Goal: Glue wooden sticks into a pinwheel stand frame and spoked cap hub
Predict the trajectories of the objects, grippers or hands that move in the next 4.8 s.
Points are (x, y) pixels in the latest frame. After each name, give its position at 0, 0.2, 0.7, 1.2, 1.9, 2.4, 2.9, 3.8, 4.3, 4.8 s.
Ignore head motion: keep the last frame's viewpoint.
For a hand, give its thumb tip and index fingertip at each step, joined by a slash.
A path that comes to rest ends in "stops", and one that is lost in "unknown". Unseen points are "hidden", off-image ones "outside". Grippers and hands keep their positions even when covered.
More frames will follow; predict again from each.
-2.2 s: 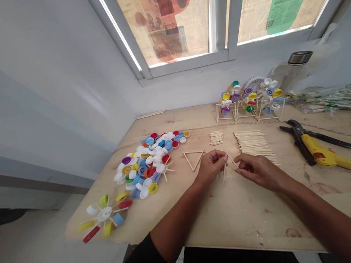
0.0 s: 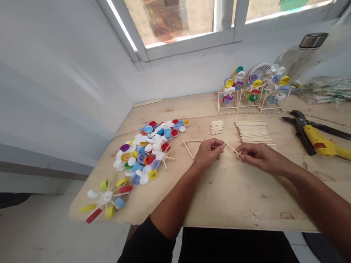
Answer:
wooden stick: (223, 145) (223, 145) (223, 146) (217, 153) (220, 154) (219, 154) (220, 151) (221, 151) (225, 146) (226, 144)
right hand: (239, 157)/(236, 157) (240, 155)/(236, 158) (241, 151)/(235, 155) (239, 155)/(233, 156) (236, 154)/(234, 155) (234, 158)/(235, 159) (237, 154)/(238, 156) (241, 151)/(240, 152) (274, 126)/(271, 130) (264, 144)/(263, 147)

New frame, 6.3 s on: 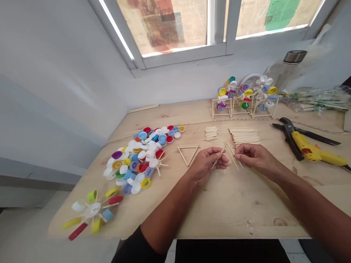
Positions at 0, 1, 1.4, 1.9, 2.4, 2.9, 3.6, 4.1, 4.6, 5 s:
wooden stick: (218, 159) (219, 161) (219, 160) (220, 162) (221, 163) (225, 156) (224, 154) (217, 149) (224, 163) (226, 163)
wooden stick: (232, 157) (232, 158) (231, 158) (231, 159) (232, 160) (234, 164) (234, 165) (231, 168) (228, 163) (228, 164)
wooden stick: (235, 155) (234, 157) (233, 157) (233, 158) (233, 158) (235, 163) (236, 164) (232, 168) (230, 162) (230, 163)
left hand: (225, 154)/(224, 153) (226, 155)/(224, 154) (227, 155)/(225, 154) (228, 156)/(225, 155) (229, 157)/(226, 156) (230, 157)/(226, 159) (223, 157)/(225, 159) (220, 150)/(217, 152) (230, 156)/(226, 159) (231, 158)/(225, 160)
right hand: (233, 155)/(236, 159) (231, 158)/(233, 160) (231, 158)/(233, 160) (230, 159)/(232, 161) (230, 159)/(232, 163) (230, 164)/(235, 166) (231, 164)/(237, 167) (227, 168)/(235, 171) (224, 165)/(231, 167) (225, 165)/(231, 167)

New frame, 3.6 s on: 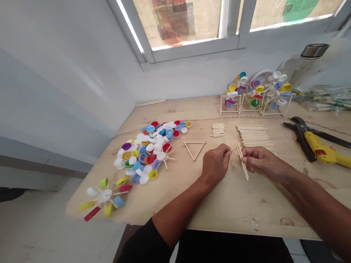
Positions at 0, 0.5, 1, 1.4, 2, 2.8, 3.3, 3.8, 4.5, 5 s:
wooden stick: (231, 151) (225, 145) (232, 159) (233, 160) (233, 160) (233, 160) (233, 160) (232, 160) (231, 146) hidden
wooden stick: (242, 162) (239, 165) (236, 160) (236, 161) (236, 160) (235, 160) (235, 160) (235, 160) (239, 177) (250, 182)
wooden stick: (244, 161) (240, 165) (238, 159) (238, 160) (237, 159) (237, 159) (236, 159) (237, 160) (241, 177) (252, 181)
left hand: (230, 154)/(232, 156) (228, 146)/(224, 149) (238, 153)/(233, 155) (239, 155)/(233, 157) (239, 154)/(233, 156) (239, 155)/(233, 156) (238, 154)/(233, 156) (235, 151)/(231, 154) (231, 151)/(229, 153) (262, 151)/(262, 153)
right hand: (239, 161)/(245, 164) (235, 164)/(243, 168) (232, 161)/(239, 164) (233, 161)/(238, 164) (233, 162)/(238, 164) (233, 161)/(238, 164) (232, 161)/(238, 165) (233, 161)/(237, 164) (242, 182)/(245, 183) (252, 189)/(258, 189)

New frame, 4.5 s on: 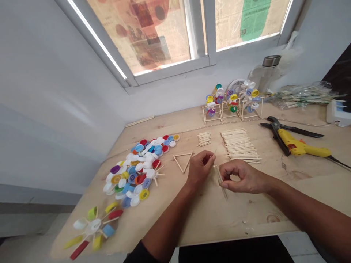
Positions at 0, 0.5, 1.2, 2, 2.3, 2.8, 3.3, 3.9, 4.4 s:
wooden stick: (220, 183) (227, 185) (223, 162) (218, 162) stops
wooden stick: (222, 182) (229, 185) (224, 162) stops
left hand: (215, 158)/(214, 159) (243, 153)/(244, 154) (219, 163)/(221, 168) (221, 173)/(220, 176) (221, 175)/(220, 177) (218, 172)/(222, 176) (219, 172)/(223, 177) (219, 172)/(221, 178) (220, 172)/(220, 177)
right hand: (222, 187)/(227, 187) (229, 192)/(235, 191) (221, 165)/(226, 167) (217, 164)/(223, 168) (217, 161)/(226, 169) stops

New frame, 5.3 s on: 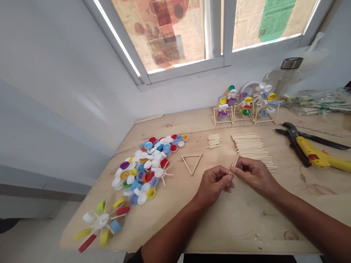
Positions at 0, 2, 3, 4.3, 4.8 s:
wooden stick: (233, 167) (228, 164) (223, 165) (216, 160) (216, 161)
wooden stick: (235, 166) (230, 165) (225, 165) (219, 160) (219, 161)
yellow hot glue gun: (313, 154) (312, 153) hidden (247, 162) (246, 162)
left hand: (235, 177)/(231, 180) (232, 174)/(228, 179) (229, 171)/(226, 176) (222, 164)/(220, 171) (221, 164)/(220, 171)
right hand: (231, 170)/(238, 177) (327, 153)/(321, 148) unknown

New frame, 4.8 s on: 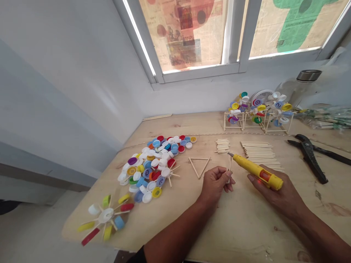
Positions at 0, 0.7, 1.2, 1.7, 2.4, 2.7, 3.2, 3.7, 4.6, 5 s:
right hand: (250, 179)/(254, 183) (250, 178)/(256, 183) (251, 179)/(253, 182) (252, 177)/(254, 177) (252, 177)/(253, 180) (252, 176)/(253, 179) (251, 177)/(252, 179) (252, 176)/(252, 174) (251, 178)/(252, 179) (251, 177)/(253, 180)

